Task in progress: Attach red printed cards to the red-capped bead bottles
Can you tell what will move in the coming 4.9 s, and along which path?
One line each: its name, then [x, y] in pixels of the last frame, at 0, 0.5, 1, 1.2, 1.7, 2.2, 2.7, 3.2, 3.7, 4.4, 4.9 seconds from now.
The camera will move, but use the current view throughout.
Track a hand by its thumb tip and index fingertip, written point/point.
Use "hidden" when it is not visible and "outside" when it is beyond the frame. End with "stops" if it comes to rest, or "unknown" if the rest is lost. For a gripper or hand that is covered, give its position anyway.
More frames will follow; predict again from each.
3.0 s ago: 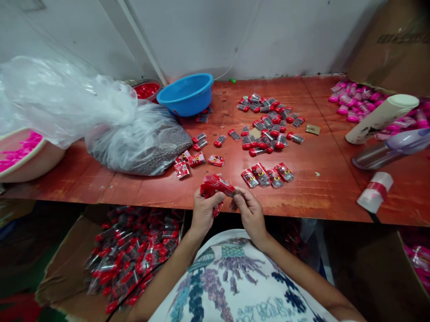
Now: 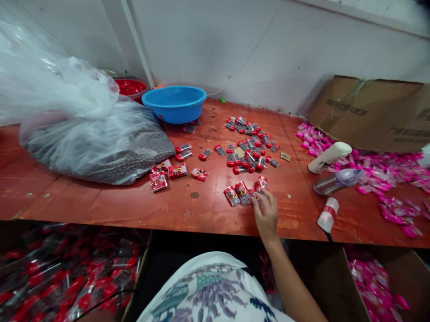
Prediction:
bunch of red printed cards: hidden hidden hidden [168, 196] [161, 195] [163, 200] [178, 203] [184, 205] [184, 202] [185, 201] [188, 200]
red printed card sleeve: [199, 174] [196, 173] [193, 184] [187, 190] [172, 184] [167, 184] [183, 186] [191, 187] [190, 186] [193, 187] [198, 184]
red-capped bead bottle: [204, 155] [204, 155] [204, 155] [204, 155] [204, 155] [203, 179] [200, 191] [203, 198] [204, 195] [207, 196] [207, 201]
right hand: [254, 199]/[254, 192] [198, 179]/[197, 174] [200, 186]/[194, 185] [197, 188]/[188, 189] [194, 169]/[190, 164] [201, 179]/[198, 177] [198, 197]/[195, 188] [202, 201]/[203, 194] [205, 202]/[204, 194] [209, 204]/[206, 192] [212, 201]/[208, 196]

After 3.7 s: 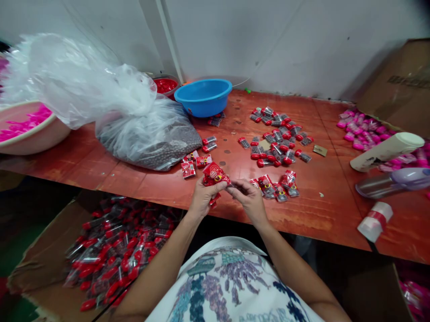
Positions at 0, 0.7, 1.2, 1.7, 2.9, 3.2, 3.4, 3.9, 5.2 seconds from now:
bunch of red printed cards: [210, 188] [211, 186] [215, 186] [216, 186] [219, 188] [222, 192] [222, 191] [221, 187] [223, 196]
red printed card sleeve: [216, 174] [219, 175] [225, 172] [225, 172] [231, 166] [232, 168] [232, 168] [234, 177] [233, 175]
red-capped bead bottle: [228, 183] [231, 184] [232, 189] [234, 183] [237, 184] [239, 185] [238, 184] [242, 190] [237, 188]
left hand: [227, 183]/[220, 183] [231, 181]/[222, 175] [232, 184]/[227, 171] [234, 183]/[226, 173] [230, 181]/[227, 181] [235, 182]/[229, 194] [232, 182]/[226, 191] [242, 189]/[235, 171] [234, 188]/[232, 192]
right hand: [229, 190]/[229, 182] [233, 192]/[231, 180] [236, 189]/[233, 184] [237, 189]/[236, 181] [240, 191]/[240, 178] [240, 190]/[242, 181] [239, 191]/[241, 180] [236, 196]/[240, 188] [243, 190]/[244, 184]

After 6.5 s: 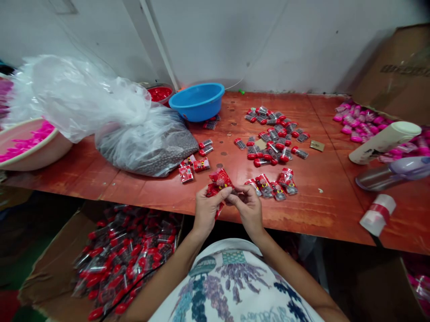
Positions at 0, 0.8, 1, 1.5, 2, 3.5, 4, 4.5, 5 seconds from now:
bunch of red printed cards: [214, 194] [216, 196] [210, 194] [210, 195] [211, 201] hidden [195, 215] [193, 231] [191, 235]
red printed card sleeve: [222, 181] [223, 180] [222, 182] [223, 183] [227, 185] [249, 193] [218, 216] [215, 225] [216, 226]
red-capped bead bottle: [228, 191] [230, 191] [228, 191] [226, 190] [230, 190] [251, 197] [221, 219] [218, 228] [220, 227]
left hand: [228, 189]/[224, 193] [229, 189]/[223, 200] [225, 187]/[217, 197] [229, 192]/[224, 188] [213, 183]/[218, 201] unknown
right hand: [230, 197]/[235, 190] [234, 194]/[234, 184] [232, 196]/[232, 185] [230, 197]/[231, 184] [235, 195]/[235, 183] [256, 199]/[254, 188] [227, 220]/[223, 207] [226, 232]/[221, 220] [231, 227]/[228, 218]

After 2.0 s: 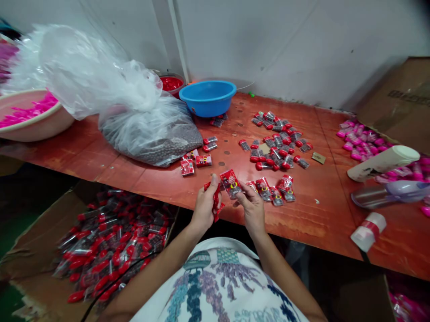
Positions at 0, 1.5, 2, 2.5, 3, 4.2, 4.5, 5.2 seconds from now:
bunch of red printed cards: [214, 196] hidden [195, 208] [191, 224] [189, 227] [156, 265] [183, 222] [217, 186]
red printed card sleeve: [230, 182] [251, 194] [217, 212] [213, 221] [214, 222] [182, 252] [205, 215] [230, 191]
red-capped bead bottle: [233, 188] [253, 198] [220, 215] [216, 224] [218, 223] [188, 250] [211, 218] [232, 195]
right hand: [237, 193]/[238, 182] [258, 200]/[256, 189] [227, 218]/[223, 204] [224, 229]/[219, 217] [229, 225]/[226, 216] [202, 245]/[199, 239] [222, 221]/[220, 214] [237, 200]/[236, 191]

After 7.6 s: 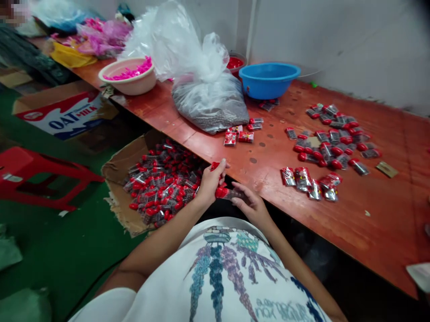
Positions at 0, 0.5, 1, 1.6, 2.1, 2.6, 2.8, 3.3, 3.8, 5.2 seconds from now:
bunch of red printed cards: [216, 168] [242, 162] [251, 150] [247, 151] [251, 152] [250, 155] [251, 156] [253, 148] [255, 149] [259, 152]
red printed card sleeve: hidden hidden hidden [259, 153] [265, 154] [258, 153] [260, 153] [265, 147] [269, 148] [270, 150]
red-capped bead bottle: [226, 193] [246, 188] [276, 162] stops
left hand: [226, 160]/[229, 168] [255, 158]/[254, 166] [260, 132]/[260, 141] [261, 152]/[258, 151] [265, 157]/[259, 156] [262, 150]/[259, 150] [264, 151]/[261, 151] [270, 151]/[265, 152] [273, 152]/[266, 153] [276, 158]/[271, 151]
right hand: [234, 200]/[231, 185] [244, 192]/[240, 186] [280, 164]/[273, 162] [282, 161]/[274, 163] [271, 160]/[274, 161] unknown

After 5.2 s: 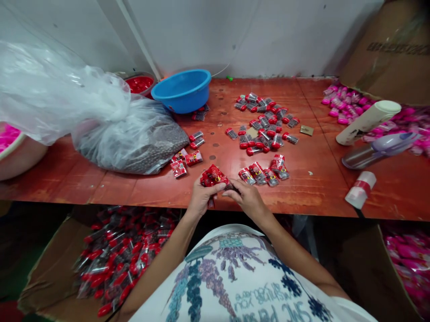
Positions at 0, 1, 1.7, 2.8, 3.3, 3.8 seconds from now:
bunch of red printed cards: [207, 185] [209, 183] [220, 188] [204, 177] [201, 180] [206, 181]
red printed card sleeve: [216, 176] [219, 177] [258, 170] [263, 169] stops
red-capped bead bottle: [227, 185] [230, 181] [260, 173] [266, 172] stops
red-capped bead bottle: hidden hidden hidden [246, 135] [228, 155] [225, 177]
left hand: [225, 184]/[219, 175] [227, 180]/[219, 180] [228, 181]/[227, 173] [212, 174]/[207, 173] [207, 172]/[205, 173] [212, 170]/[209, 172]
right hand: [225, 191]/[223, 184] [229, 187]/[230, 175] [265, 176]/[265, 171] [246, 139]/[242, 139] [228, 160]/[226, 159] [226, 183]/[225, 172]

